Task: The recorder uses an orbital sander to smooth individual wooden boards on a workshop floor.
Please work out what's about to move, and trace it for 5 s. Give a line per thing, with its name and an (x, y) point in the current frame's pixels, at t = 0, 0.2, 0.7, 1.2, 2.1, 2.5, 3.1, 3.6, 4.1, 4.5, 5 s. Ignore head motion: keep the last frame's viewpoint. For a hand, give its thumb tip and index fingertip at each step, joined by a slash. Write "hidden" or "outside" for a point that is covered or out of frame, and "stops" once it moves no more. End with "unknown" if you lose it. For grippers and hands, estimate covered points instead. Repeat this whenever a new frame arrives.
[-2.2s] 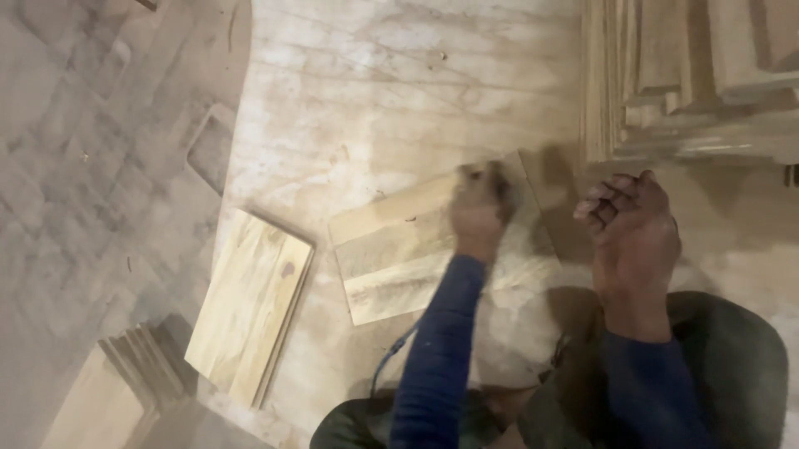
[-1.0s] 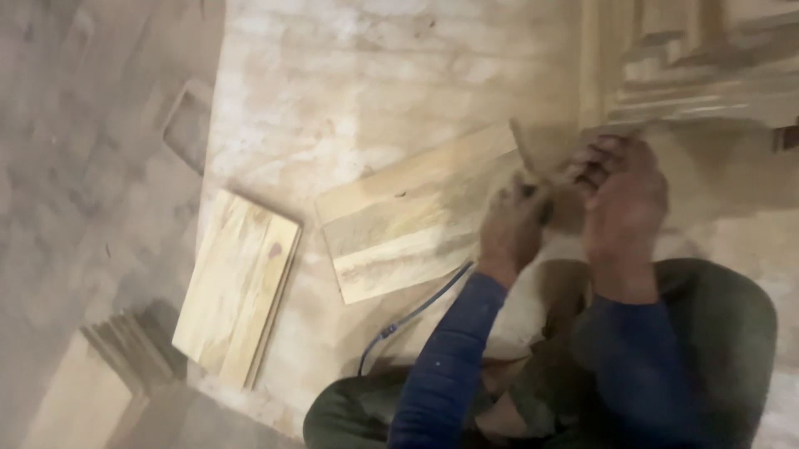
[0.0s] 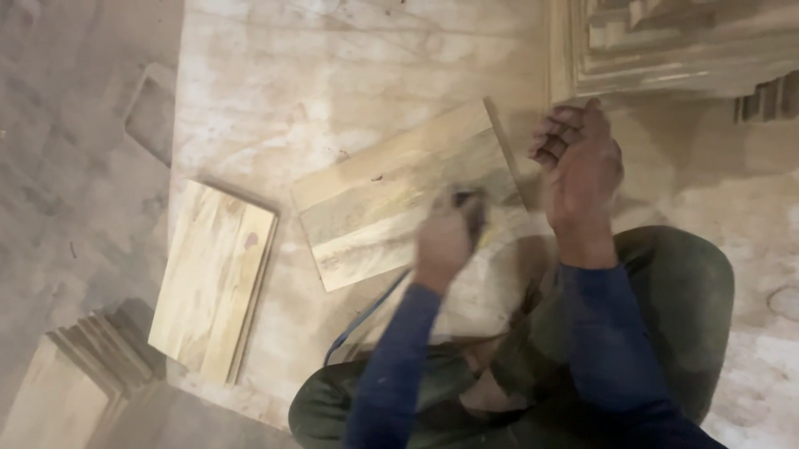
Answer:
orbital sander with blue hose: (466, 212) (502, 214) (320, 298) (284, 321) (274, 325) (242, 331) (311, 334) (206, 341) (282, 341) (284, 341) (280, 334)
wooden board with two round recesses: (404, 195) (404, 195) (404, 195) (397, 193) (365, 203) (362, 206) (357, 208) (360, 209) (367, 244) (318, 382) (372, 276)
left hand: (477, 225)/(479, 200) (500, 231)/(514, 208) (339, 306)/(324, 285) (295, 317)/(263, 312) (286, 315)/(251, 320) (257, 324)/(220, 332) (339, 340)/(314, 317) (236, 333)/(201, 333) (288, 331)/(265, 333) (291, 333)/(265, 333) (290, 330)/(260, 327)
right hand: (598, 102)/(561, 116) (593, 104)/(559, 114) (536, 124)/(513, 136) (486, 175)/(518, 166) (480, 170)/(479, 178) (477, 169)/(478, 182) (469, 173)/(473, 188) (471, 174)/(475, 188) (474, 216)/(458, 202) (452, 367)/(397, 351) (510, 279)/(465, 240)

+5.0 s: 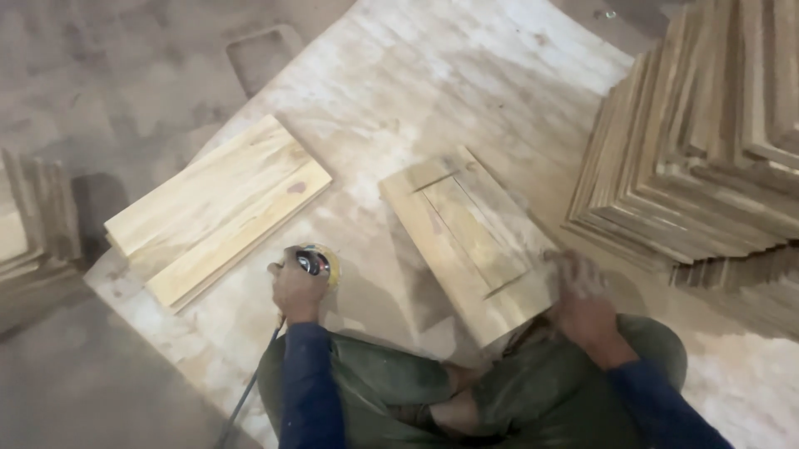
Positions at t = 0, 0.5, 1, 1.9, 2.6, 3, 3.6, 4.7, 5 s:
orbital sander with blue hose: (311, 267) (316, 268) (348, 247) (415, 267) (441, 280) (427, 276) (423, 282) (462, 271) (535, 263)
wooden board with two round recesses: (472, 243) (506, 230) (455, 253) (463, 250) (465, 254) (466, 251) (465, 252) (414, 266) (437, 272)
left hand: (323, 268)/(298, 250) (328, 270)/(304, 253) (359, 247)/(332, 228) (426, 285)/(422, 263) (446, 296)/(447, 270) (435, 293)/(435, 267) (429, 298)/(427, 273) (473, 279)/(467, 254) (541, 271)/(545, 246)
right hand: (550, 308)/(540, 260) (587, 249)/(571, 254) (539, 250)/(543, 263) (532, 250)/(535, 276) (533, 252)/(536, 279) (533, 250)/(536, 276) (533, 251)/(540, 280) (524, 278)/(494, 291) (552, 280)/(509, 281)

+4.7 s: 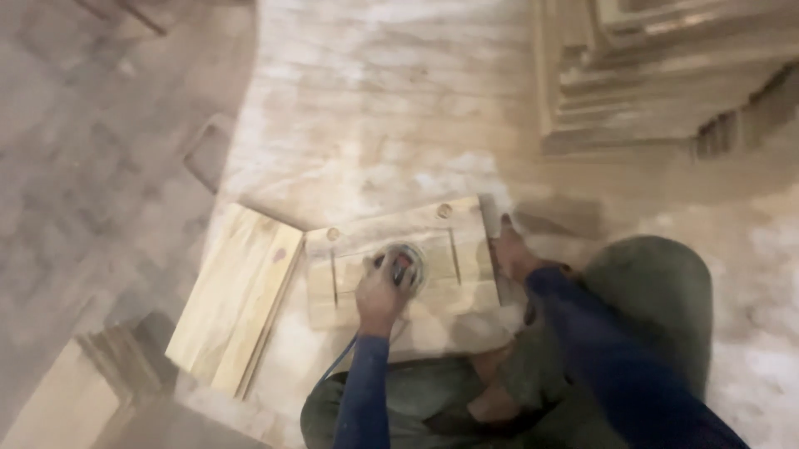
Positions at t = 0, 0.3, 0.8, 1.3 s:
orbital sander with blue hose: (401, 268) (468, 219) (471, 215) (469, 208)
left hand: (415, 270)/(398, 250) (478, 223)/(469, 197) (478, 217)/(466, 192) (477, 211)/(465, 188)
right hand: (504, 215)/(486, 241) (517, 210)/(484, 230) (516, 205)/(487, 219) (508, 207)/(478, 229)

